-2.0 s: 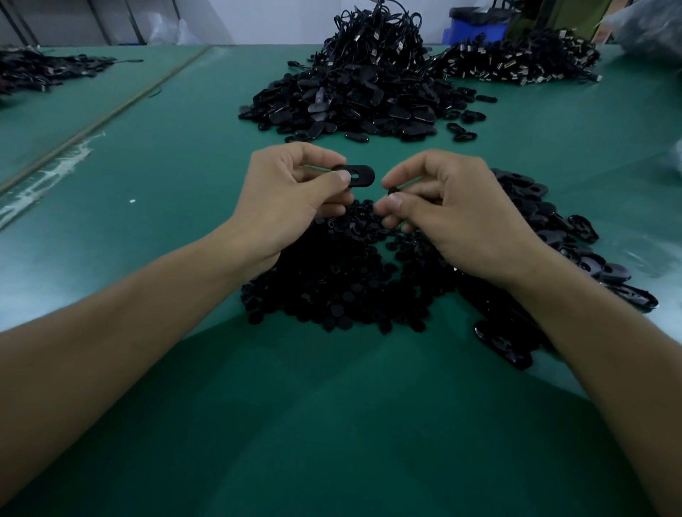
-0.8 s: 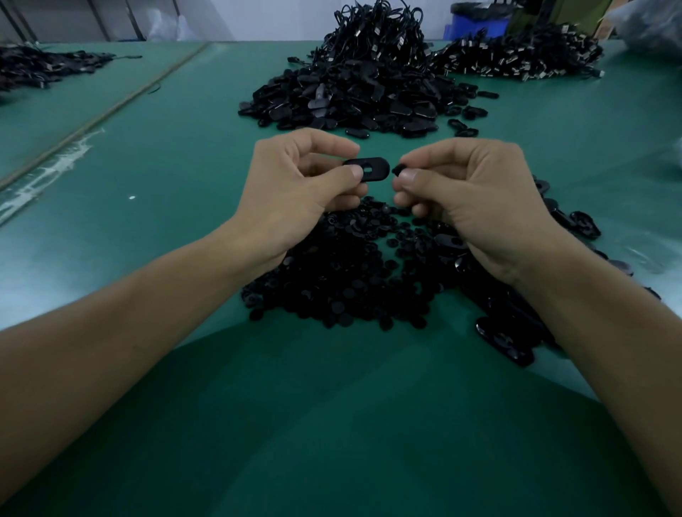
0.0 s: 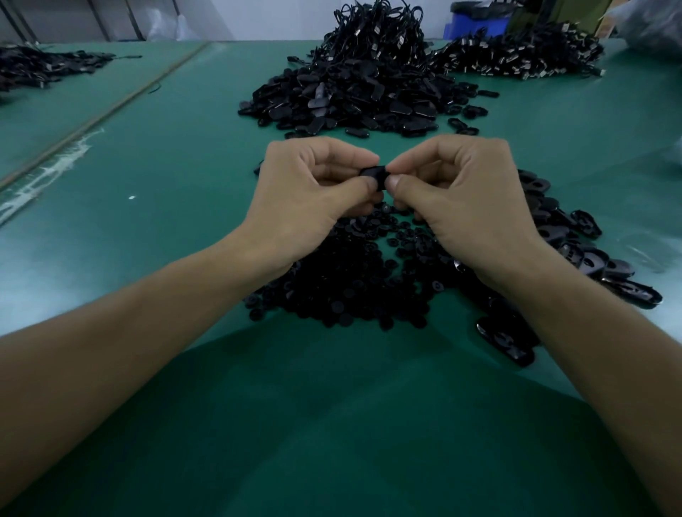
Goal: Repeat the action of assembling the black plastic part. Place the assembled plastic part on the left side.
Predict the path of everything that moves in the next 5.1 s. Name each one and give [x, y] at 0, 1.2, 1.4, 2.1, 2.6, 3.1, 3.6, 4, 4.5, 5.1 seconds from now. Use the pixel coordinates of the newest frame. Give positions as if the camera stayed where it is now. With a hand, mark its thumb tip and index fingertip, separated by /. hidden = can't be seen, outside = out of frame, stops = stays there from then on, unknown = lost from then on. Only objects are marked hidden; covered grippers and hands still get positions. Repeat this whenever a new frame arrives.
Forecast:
black oval plastic shell: [371, 178] [372, 189] [374, 186] [372, 193] [372, 193] [368, 187] [293, 168] [299, 172] hidden hidden
left hand: [374, 186]/[376, 169] [376, 206]/[374, 176] [375, 202]/[375, 181] [376, 206]/[376, 191] [375, 208]/[377, 190] [358, 192]/[364, 177] [294, 163]/[285, 154] [303, 175]/[290, 166] [319, 177]/[314, 180] [340, 177]/[336, 176]
right hand: [388, 176]/[388, 173] [388, 195]/[381, 182] [387, 196]/[385, 183] [382, 197]/[383, 194] [380, 198]/[381, 195] [399, 185]/[385, 171] [445, 201]/[448, 214] [440, 204]/[449, 221] [450, 202]/[451, 214] [427, 174]/[428, 194]

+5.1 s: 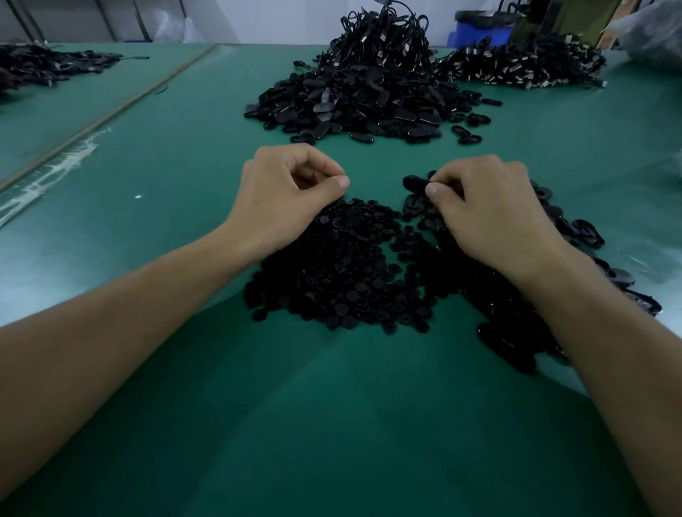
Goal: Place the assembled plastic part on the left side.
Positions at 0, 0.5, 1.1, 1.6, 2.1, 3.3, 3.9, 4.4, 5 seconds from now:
black oval plastic shell: [420, 185] [383, 193] [361, 160] [365, 170] [364, 186] [382, 192] [382, 199] [371, 197] [374, 191]
left hand: [345, 181]/[342, 180] [365, 191]/[373, 177] [357, 175]/[359, 176] [351, 179]/[370, 162] [354, 186]/[358, 179] [374, 199]/[380, 180] [375, 208]/[385, 191] [371, 204]/[375, 189] [377, 204]/[379, 184]
right hand: [431, 180]/[431, 200] [397, 197]/[390, 188] [397, 206]/[386, 197] [374, 232]/[372, 235] [393, 205]/[371, 200] [390, 189]/[402, 175] [384, 201]/[406, 188] [388, 200]/[391, 198] [386, 201]/[389, 193]

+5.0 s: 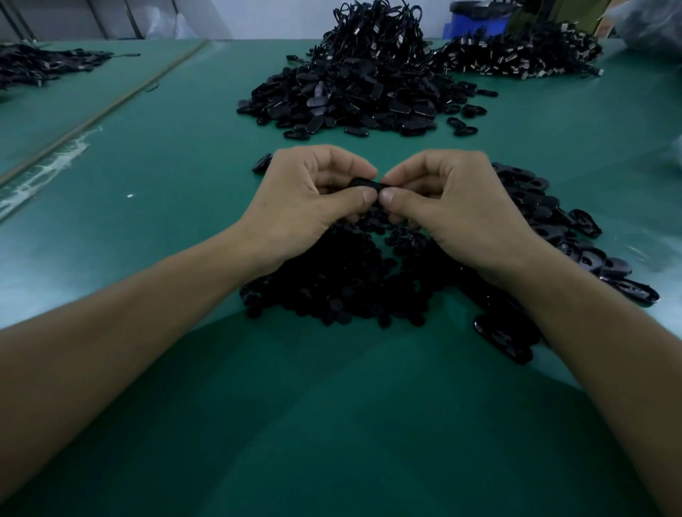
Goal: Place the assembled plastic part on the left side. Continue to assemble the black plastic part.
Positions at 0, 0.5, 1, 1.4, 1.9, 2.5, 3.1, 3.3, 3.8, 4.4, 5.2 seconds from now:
black oval plastic shell: [368, 184] [371, 192] [352, 177] [289, 160] [295, 169] hidden hidden hidden hidden hidden hidden
black oval plastic shell: hidden hidden hidden hidden hidden [383, 182] [375, 182] [376, 184] [361, 177] [359, 181] [361, 185]
left hand: [370, 198]/[372, 178] [372, 204]/[374, 189] [344, 182]/[347, 168] [291, 161]/[284, 145] [304, 173]/[295, 160] [379, 170]/[383, 195] [370, 191]/[367, 178] [361, 186]/[360, 176] [345, 176]/[350, 161] [346, 184]/[346, 177] [348, 190]/[348, 181]
right hand: [379, 195]/[382, 187] [381, 198]/[388, 195] [405, 179]/[389, 167] [425, 201]/[422, 206] [421, 193]/[419, 193] [377, 185]/[383, 168] [384, 181]/[386, 172] [395, 175]/[389, 174] [377, 210]/[374, 210] [378, 231]/[384, 239] [384, 224]/[375, 234]

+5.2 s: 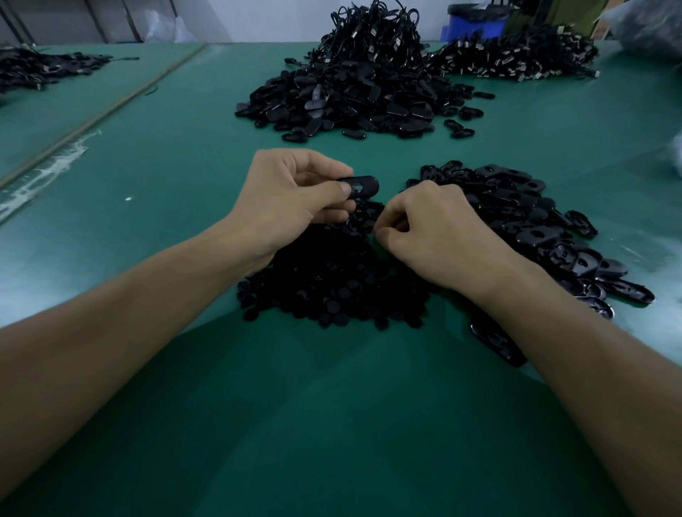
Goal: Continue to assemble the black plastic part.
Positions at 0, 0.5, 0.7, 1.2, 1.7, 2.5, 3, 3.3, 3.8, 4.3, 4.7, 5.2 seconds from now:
black oval plastic shell: [358, 188] [358, 188] [358, 188] [353, 185] [360, 183] [363, 181] [373, 185] [374, 188] [376, 195] [373, 194] [375, 186] [377, 184]
small round black button: hidden hidden hidden [368, 210] [379, 186] [384, 178] hidden hidden hidden hidden hidden hidden
left hand: [345, 192]/[345, 183] [346, 192]/[346, 183] [346, 191]/[346, 182] [342, 189]/[342, 180] [347, 186]/[347, 177] [350, 183]/[353, 174] [364, 191]/[369, 176] [364, 198]/[374, 183] [369, 198]/[384, 182] [364, 200]/[381, 181] [368, 196]/[374, 176] [368, 197]/[375, 174]
right hand: [381, 226]/[372, 236] [379, 215]/[378, 223] [376, 198]/[376, 203] [372, 207]/[361, 205] [379, 194]/[375, 176] [387, 185]/[381, 176] [383, 183]/[397, 168] [384, 188]/[399, 179] [386, 194]/[405, 185] [384, 194]/[407, 185] [388, 178]/[425, 156] [393, 179]/[422, 165]

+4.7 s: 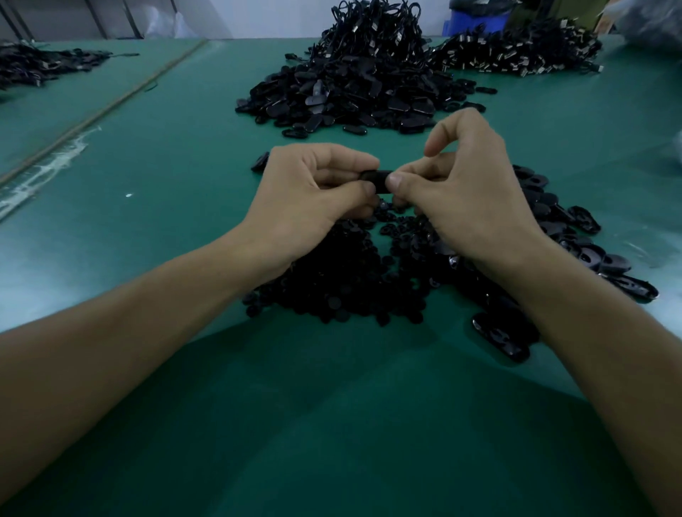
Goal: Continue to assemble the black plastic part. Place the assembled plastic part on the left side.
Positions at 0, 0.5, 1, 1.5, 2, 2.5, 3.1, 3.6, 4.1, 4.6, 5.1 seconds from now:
black oval plastic shell: [376, 181] [378, 179] [377, 180] [360, 186] [363, 184] [366, 188] [364, 194] [297, 170] [302, 170] hidden hidden
black oval plastic shell: hidden hidden hidden hidden hidden hidden hidden hidden [428, 179] [377, 181] [358, 171]
left hand: [370, 192]/[376, 171] [370, 192]/[377, 169] [374, 199]/[380, 173] [359, 192]/[365, 178] [365, 196]/[367, 179] [369, 200]/[370, 187] [356, 197]/[358, 186] [300, 167]/[287, 149] [307, 169]/[300, 162] [361, 186]/[363, 177] [345, 179]/[348, 171]
right hand: [389, 174]/[427, 151] [395, 174]/[424, 160] [392, 180]/[423, 168] [384, 189]/[390, 187] [378, 191]/[375, 182] [376, 192]/[382, 190] [395, 186]/[378, 180] [440, 204]/[445, 210] [439, 162]/[434, 169] [384, 189]/[379, 167] [392, 198]/[383, 185]

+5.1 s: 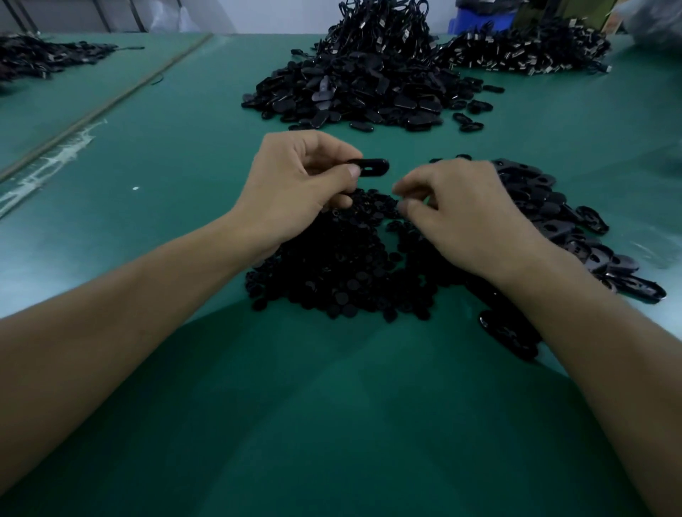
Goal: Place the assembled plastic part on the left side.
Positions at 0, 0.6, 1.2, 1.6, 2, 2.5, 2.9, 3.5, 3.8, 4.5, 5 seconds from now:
black oval plastic shell: [367, 167] [358, 165] [358, 176] [362, 176] [381, 174] [381, 175] [379, 174] [370, 178] [381, 177] [381, 184] [384, 196]
small round black button: hidden hidden [391, 191] [392, 185] [395, 169] [387, 173] hidden hidden hidden hidden hidden
left hand: [353, 175]/[357, 167] [345, 164]/[346, 156] [348, 175]/[349, 166] [352, 175]/[351, 166] [365, 178]/[363, 169] [372, 182]/[370, 171] [375, 186]/[374, 172] [366, 179]/[364, 162] [371, 182]/[370, 156] [373, 190]/[373, 169] [378, 204]/[379, 188]
right hand: [399, 194]/[390, 182] [386, 200]/[382, 210] [391, 194]/[380, 182] [392, 188]/[393, 183] [396, 173]/[401, 167] [389, 175]/[395, 172] [388, 178]/[392, 176] [383, 179]/[367, 161] [386, 181]/[384, 171] [386, 187]/[390, 178] [388, 195]/[397, 195]

